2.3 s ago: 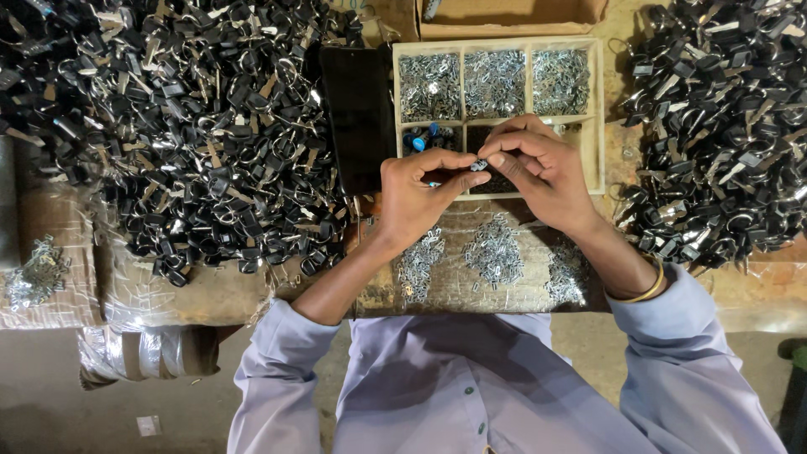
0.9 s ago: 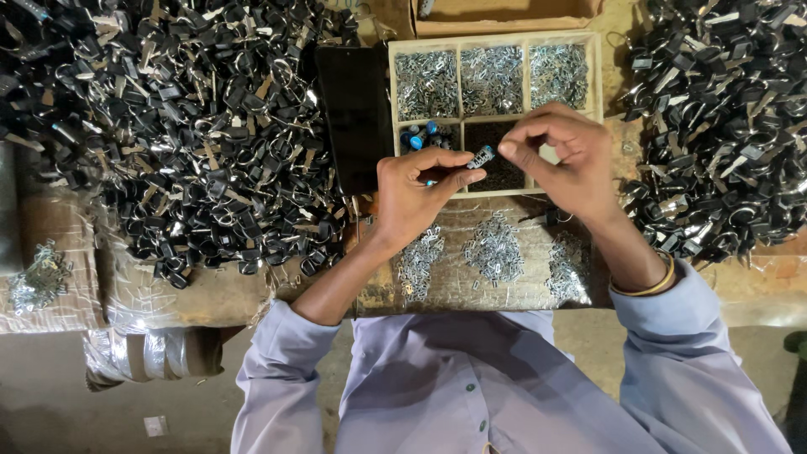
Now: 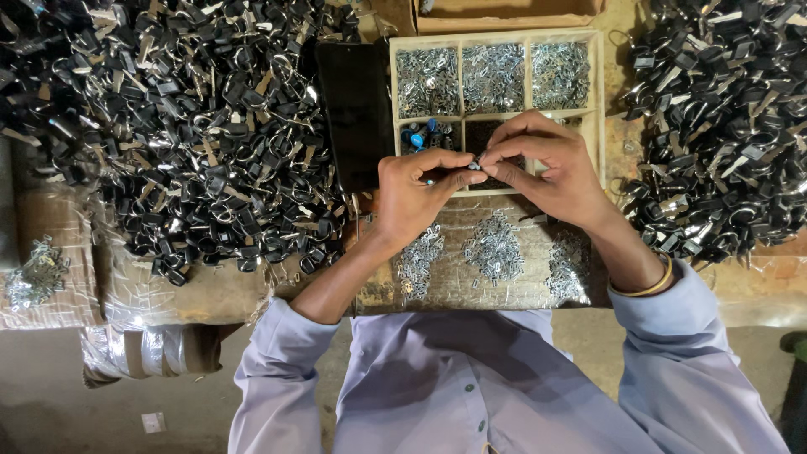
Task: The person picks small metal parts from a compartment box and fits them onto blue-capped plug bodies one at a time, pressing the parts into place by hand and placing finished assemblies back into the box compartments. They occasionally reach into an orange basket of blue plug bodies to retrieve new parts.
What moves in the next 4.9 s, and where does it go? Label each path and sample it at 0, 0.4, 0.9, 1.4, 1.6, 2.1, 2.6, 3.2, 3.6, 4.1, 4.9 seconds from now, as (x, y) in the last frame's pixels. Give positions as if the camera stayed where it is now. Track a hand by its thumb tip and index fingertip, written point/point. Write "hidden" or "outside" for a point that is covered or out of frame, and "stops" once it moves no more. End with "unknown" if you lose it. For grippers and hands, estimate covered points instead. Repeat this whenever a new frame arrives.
right hand: (488, 168)/(485, 158) (490, 159)/(491, 151) (490, 161)/(489, 151) (492, 160)/(493, 148) (498, 158)/(488, 149) (505, 144)/(513, 139) (490, 152)/(491, 150) (492, 151)/(492, 146) (491, 154)/(493, 148) (499, 155)/(496, 143) (505, 157)/(493, 138)

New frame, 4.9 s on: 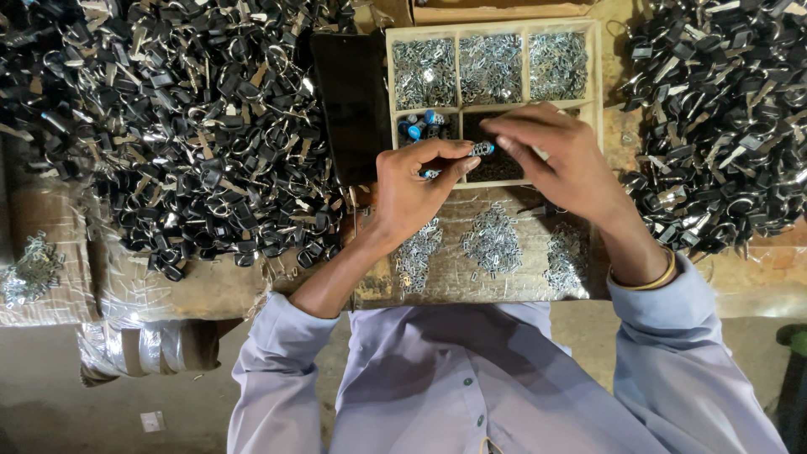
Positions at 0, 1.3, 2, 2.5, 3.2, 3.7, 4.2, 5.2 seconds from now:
blue-capped lock plug: (480, 149) (481, 150) (476, 152) (479, 153) (449, 210) (425, 313) (460, 313) (461, 318)
left hand: (470, 161)/(467, 144) (471, 164)/(467, 149) (470, 164)/(464, 149) (470, 164)/(465, 150) (438, 224)/(429, 210) (420, 325)/(409, 305) (456, 324)/(450, 310) (455, 328)/(451, 317)
right hand: (503, 143)/(491, 123) (508, 133)/(500, 123) (491, 151)/(487, 139) (513, 151)/(515, 135) (476, 299)/(484, 283) (457, 329)/(462, 295) (494, 315)/(493, 308) (522, 327)/(549, 288)

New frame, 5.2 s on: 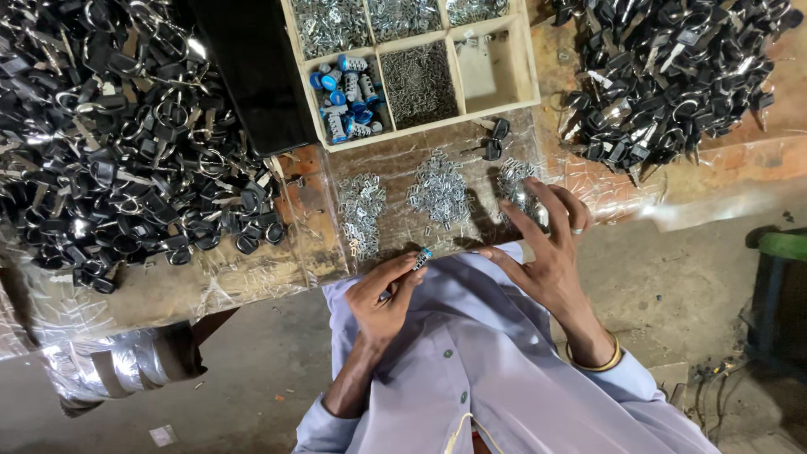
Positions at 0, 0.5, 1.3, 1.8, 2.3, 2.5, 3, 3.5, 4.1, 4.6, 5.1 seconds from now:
blue-capped lock plug: (420, 259) (421, 256) (415, 258) (377, 269) (388, 267) (399, 265) (409, 258) (391, 263) (420, 254) stops
left hand: (417, 270)/(409, 259) (420, 270)/(409, 257) (411, 273)/(402, 262) (379, 282)/(367, 273) (389, 278)/(378, 266) (399, 277)/(388, 266) (404, 274)/(396, 263) (390, 275)/(381, 264) (418, 267)/(407, 255) (414, 270)/(409, 263) (416, 269)/(403, 258)
right hand: (480, 254)/(500, 208) (463, 263)/(465, 254) (425, 271)/(418, 257) (405, 270)/(406, 225) (425, 270)/(416, 242) (443, 273)/(430, 264) (419, 266)/(424, 253) (427, 267)/(412, 254) (434, 262)/(432, 255) (430, 265)/(425, 250) (440, 262)/(435, 251)

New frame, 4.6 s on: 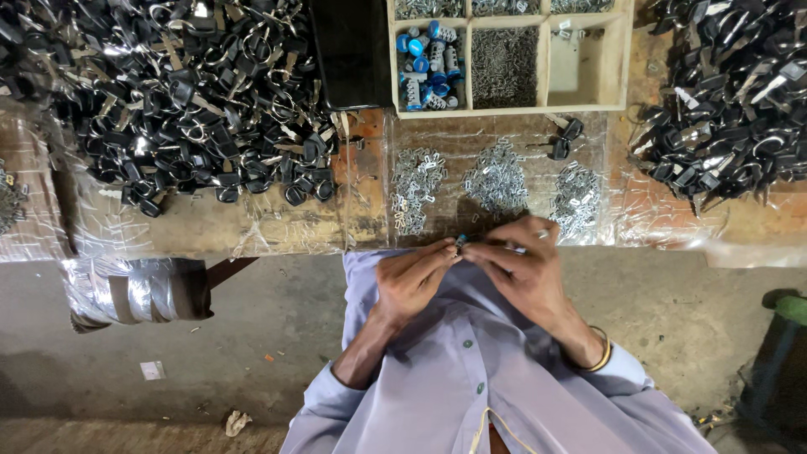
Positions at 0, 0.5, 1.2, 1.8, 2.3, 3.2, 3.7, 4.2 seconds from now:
blue-capped lock plug: (458, 245) (456, 242) (463, 246) (462, 244) (470, 253) (467, 252) (468, 265) hidden
bunch of black-headed keys: (565, 137) (565, 137) (565, 137) (565, 137) (565, 137) (568, 219) (509, 252) outside
left hand: (450, 257)/(448, 249) (453, 256)/(443, 243) (453, 260)/(449, 249) (455, 259)/(448, 244) (457, 266)/(459, 257) (459, 253)/(459, 238) (465, 268)/(455, 252) (462, 257)/(452, 240)
right hand: (469, 255)/(470, 239) (479, 254)/(478, 242) (492, 251)/(500, 230) (477, 265)/(476, 255) (469, 270)/(477, 248) (558, 222)/(569, 205) (490, 268)/(480, 254) outside

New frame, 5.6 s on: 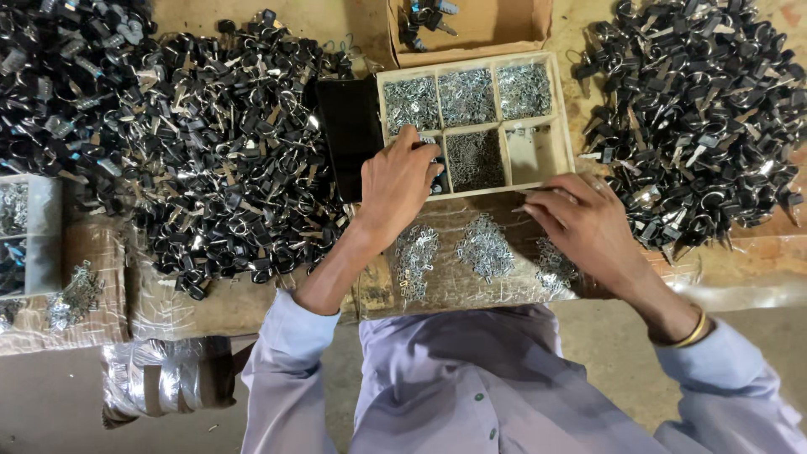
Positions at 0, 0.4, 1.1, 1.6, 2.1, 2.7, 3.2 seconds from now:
left hand: (440, 167)/(433, 155) (452, 163)/(441, 146) (449, 155)/(445, 135) stops
right hand: (532, 211)/(533, 201) (464, 162)/(454, 139) (475, 149)/(475, 141) (475, 139)/(475, 130) (465, 143)/(457, 134) stops

